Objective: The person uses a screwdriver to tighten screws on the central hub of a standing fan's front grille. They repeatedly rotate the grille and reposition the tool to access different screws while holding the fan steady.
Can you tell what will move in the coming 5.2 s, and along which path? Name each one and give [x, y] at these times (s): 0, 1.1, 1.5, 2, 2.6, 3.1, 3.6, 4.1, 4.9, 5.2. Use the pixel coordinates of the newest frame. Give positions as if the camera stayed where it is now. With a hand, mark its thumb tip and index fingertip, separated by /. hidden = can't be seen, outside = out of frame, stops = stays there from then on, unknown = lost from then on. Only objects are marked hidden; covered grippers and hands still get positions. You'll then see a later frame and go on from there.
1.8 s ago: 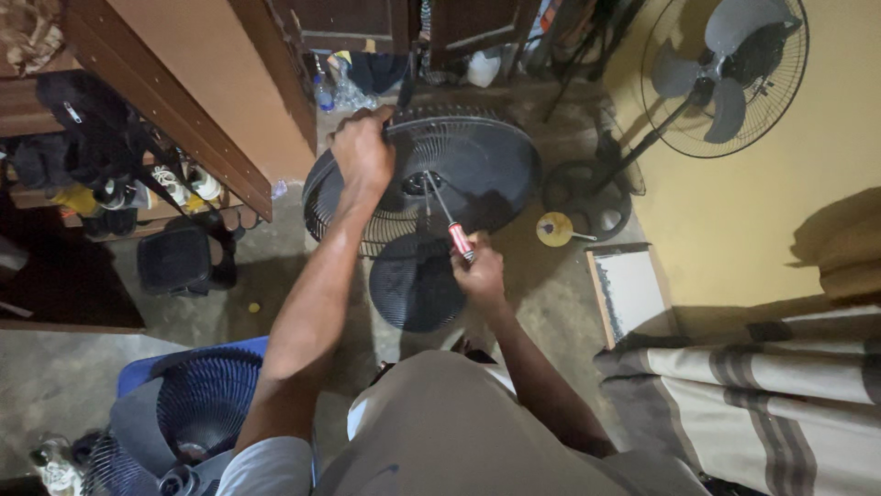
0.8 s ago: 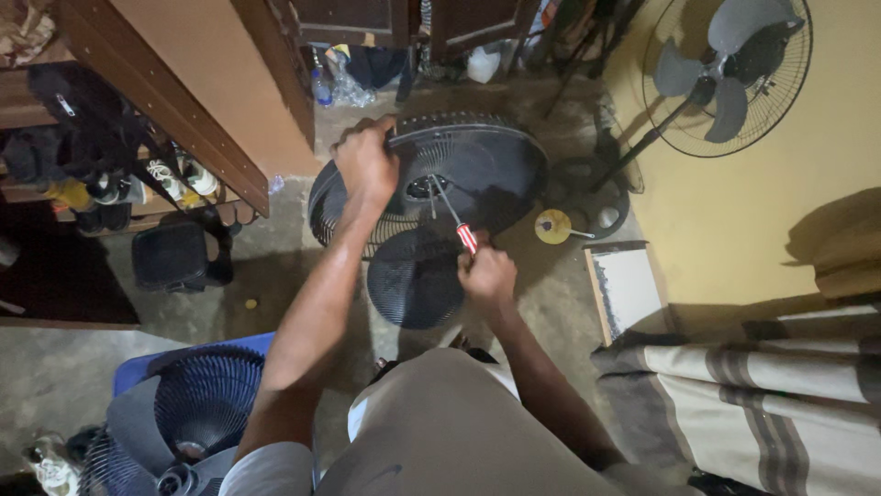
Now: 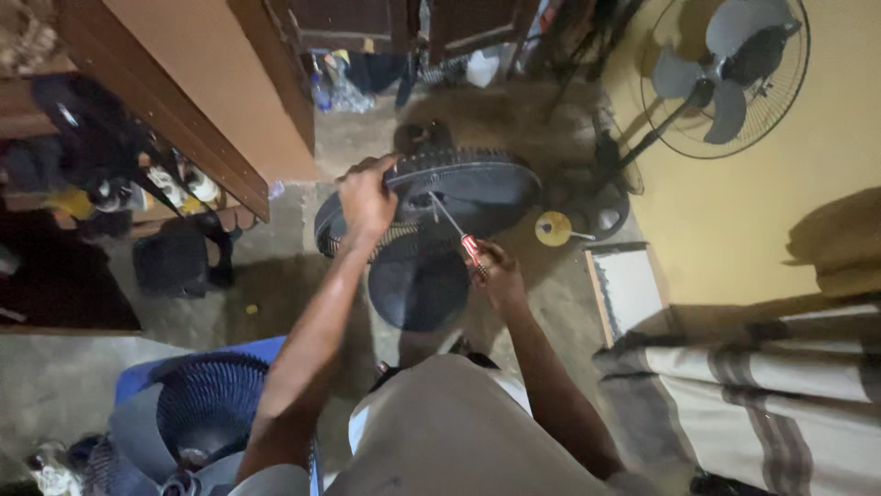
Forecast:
red-and-white handled screwdriver: [464, 237] [487, 302] [485, 299] [482, 295] [460, 250] [463, 245] [456, 242] [457, 237] [453, 247] [450, 246]
black bladeless standing fan with grille: [428, 201] [470, 247] [477, 240] [454, 257] [434, 208] [431, 210] [435, 200] stops
left hand: [385, 184]/[400, 156] [461, 305]/[467, 264] [503, 304]/[517, 273] [424, 274]/[450, 234] [406, 162]/[415, 132] [405, 144]/[410, 118] [411, 149]/[418, 122] [400, 148]/[394, 113] [443, 244]/[465, 239] [442, 245]/[461, 238]
right hand: [477, 245]/[471, 234] [470, 288]/[473, 278] [497, 281]/[495, 276] [483, 309]/[484, 304] [458, 269]/[459, 260] [463, 263]/[461, 262] [453, 259]/[453, 255] [454, 256]/[463, 252] [461, 270]/[459, 264] [465, 263]/[452, 265]

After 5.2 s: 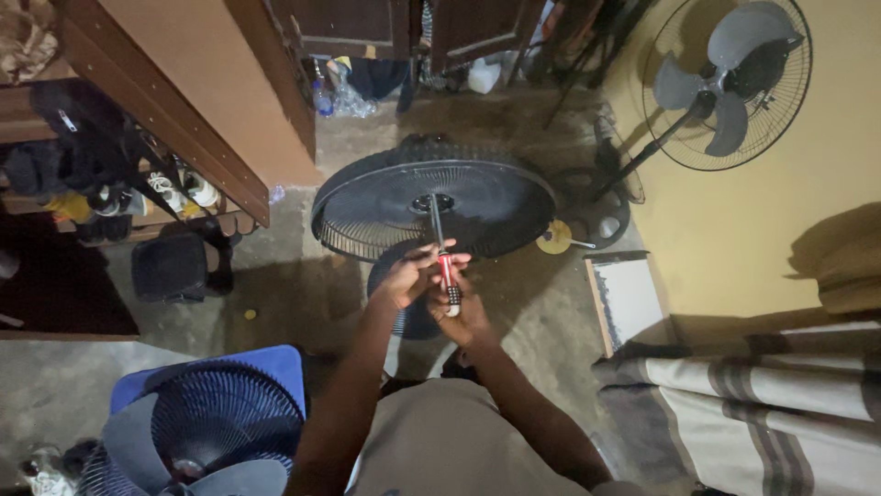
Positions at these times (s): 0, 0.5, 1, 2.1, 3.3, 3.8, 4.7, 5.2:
left hand: [434, 248]/[453, 241] [441, 242]/[442, 243] [440, 240]/[432, 246] [425, 250]/[435, 242] [455, 251]/[449, 249] [450, 246]/[443, 240] [343, 188]/[324, 165] [361, 181]/[367, 145]
right hand: [456, 266]/[443, 268] [451, 291]/[436, 289] [436, 280]/[434, 285] [434, 274]/[426, 283] [445, 271]/[450, 275] [446, 274]/[446, 273] [439, 275]/[439, 276] [449, 270]/[437, 276]

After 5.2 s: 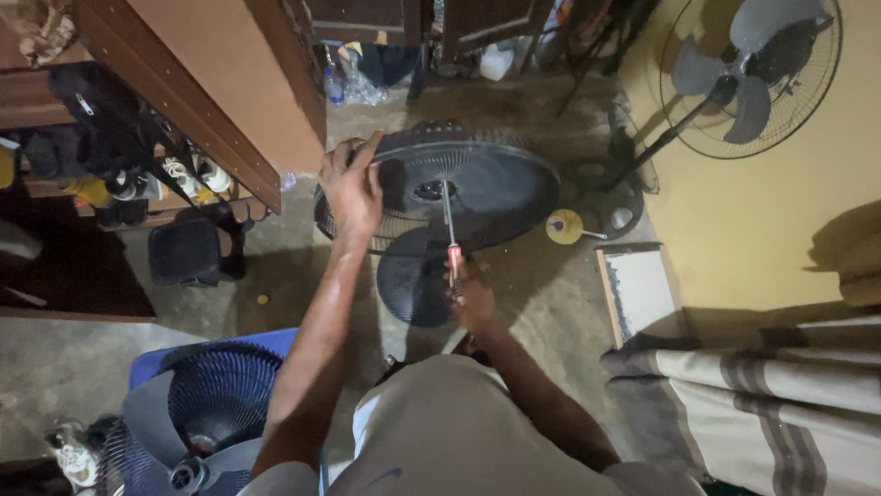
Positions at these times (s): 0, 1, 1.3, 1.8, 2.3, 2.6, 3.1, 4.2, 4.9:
red-and-white handled screwdriver: [453, 242] [464, 227] [459, 231] [471, 219] [455, 241] stops
left hand: [372, 168]/[378, 131] [351, 171]/[352, 151] [352, 177]/[353, 149] [348, 168]/[351, 145] [361, 178]/[339, 147] [374, 218]/[334, 212] [451, 228]/[464, 229] [456, 244]/[457, 238] [457, 242]/[451, 231]
right hand: [459, 259]/[448, 265] [483, 244]/[461, 251] [454, 256]/[469, 247] [482, 230]/[468, 230] [466, 261]/[454, 259] [463, 254]/[456, 255] [469, 256]/[450, 261] [467, 261]/[458, 267] [443, 269]/[448, 268]

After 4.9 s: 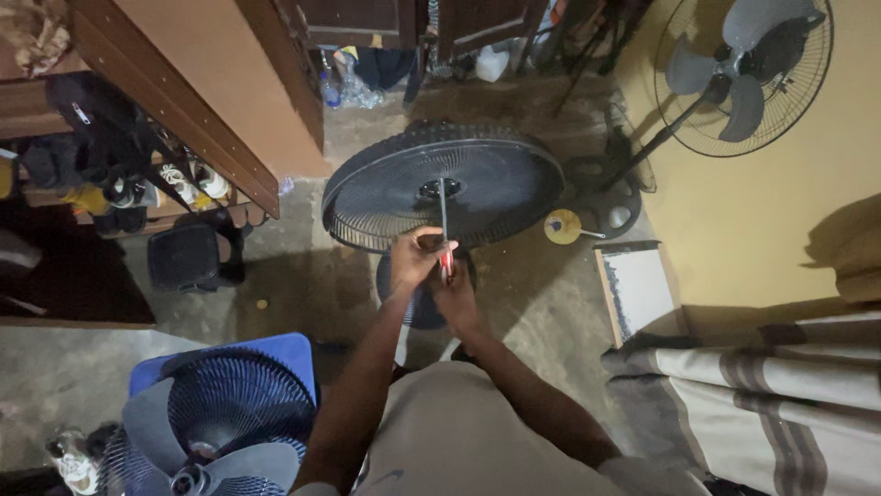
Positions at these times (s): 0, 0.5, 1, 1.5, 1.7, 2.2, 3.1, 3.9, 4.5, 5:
red-and-white handled screwdriver: [445, 240] [449, 238] [451, 235] [458, 245] [455, 240] [458, 238] [458, 235] [466, 222] [462, 223] [458, 222]
left hand: [450, 243]/[443, 233] [449, 244]/[446, 230] [451, 239]/[452, 230] [383, 154]/[383, 124] [383, 145]/[390, 109] [393, 135]/[398, 104] [397, 150]/[400, 116] [394, 149]/[399, 114] [386, 150]/[386, 106] [387, 145]/[386, 108]
right hand: [436, 270]/[442, 270] [443, 275]/[453, 270] [442, 265]/[446, 266] [455, 266]/[452, 268] [452, 264]/[452, 268] [456, 264]/[458, 260] [458, 257]/[473, 259] [475, 243]/[478, 238] [472, 251]/[479, 250] [465, 241]/[472, 242]

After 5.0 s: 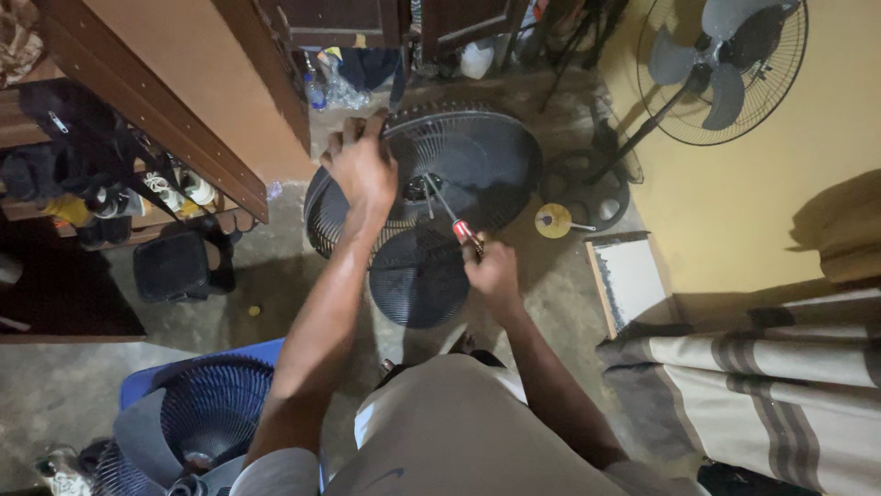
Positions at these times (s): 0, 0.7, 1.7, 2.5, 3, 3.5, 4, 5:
red-and-white handled screwdriver: [456, 220] [452, 227] [450, 233] [450, 232] [450, 237] [443, 230] [441, 233] [437, 237]
left hand: [382, 147]/[379, 110] [380, 157]/[376, 123] [433, 238]/[436, 233] [459, 234]/[456, 239] [458, 242]/[455, 235] [452, 240]/[444, 233] [442, 240]/[445, 231] [439, 246]/[437, 228]
right hand: [462, 239]/[470, 240] [466, 241]/[442, 241] [456, 259]/[450, 253] [449, 282]/[454, 254] [453, 269]/[460, 265] [443, 259]/[446, 255] [472, 266]/[441, 265] [437, 270]/[431, 267]

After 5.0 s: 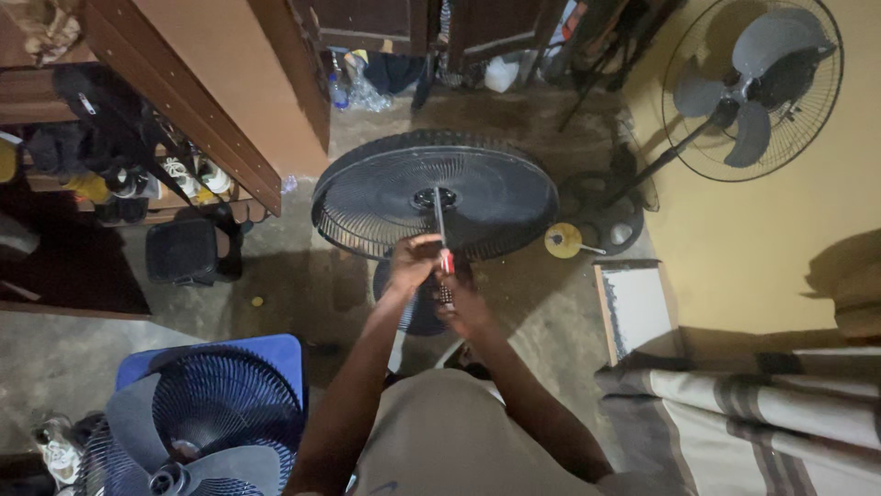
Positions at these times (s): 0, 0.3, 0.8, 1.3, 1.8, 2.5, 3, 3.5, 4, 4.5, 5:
red-and-white handled screwdriver: [445, 245] [452, 247] [459, 242] [466, 250] [455, 246] [453, 243] [455, 246] [455, 251] [454, 261] [432, 309] [384, 393]
left hand: [445, 254]/[445, 236] [427, 222]/[398, 197] [384, 151]/[390, 123] [395, 163]/[405, 138] [406, 209]/[352, 183] [456, 247]/[456, 244] [454, 250]/[463, 244] [455, 252]/[463, 250] [461, 265]/[459, 255] [418, 291]/[420, 285] [331, 387]/[345, 383]
right hand: [442, 278]/[436, 275] [450, 269]/[436, 268] [455, 269]/[465, 264] [468, 271]/[471, 266] [466, 263]/[448, 266] [448, 270]/[451, 272] [448, 271]/[445, 274] [463, 278]/[450, 282] [450, 289]/[453, 298] [439, 341]/[437, 337] [391, 408]/[392, 398]

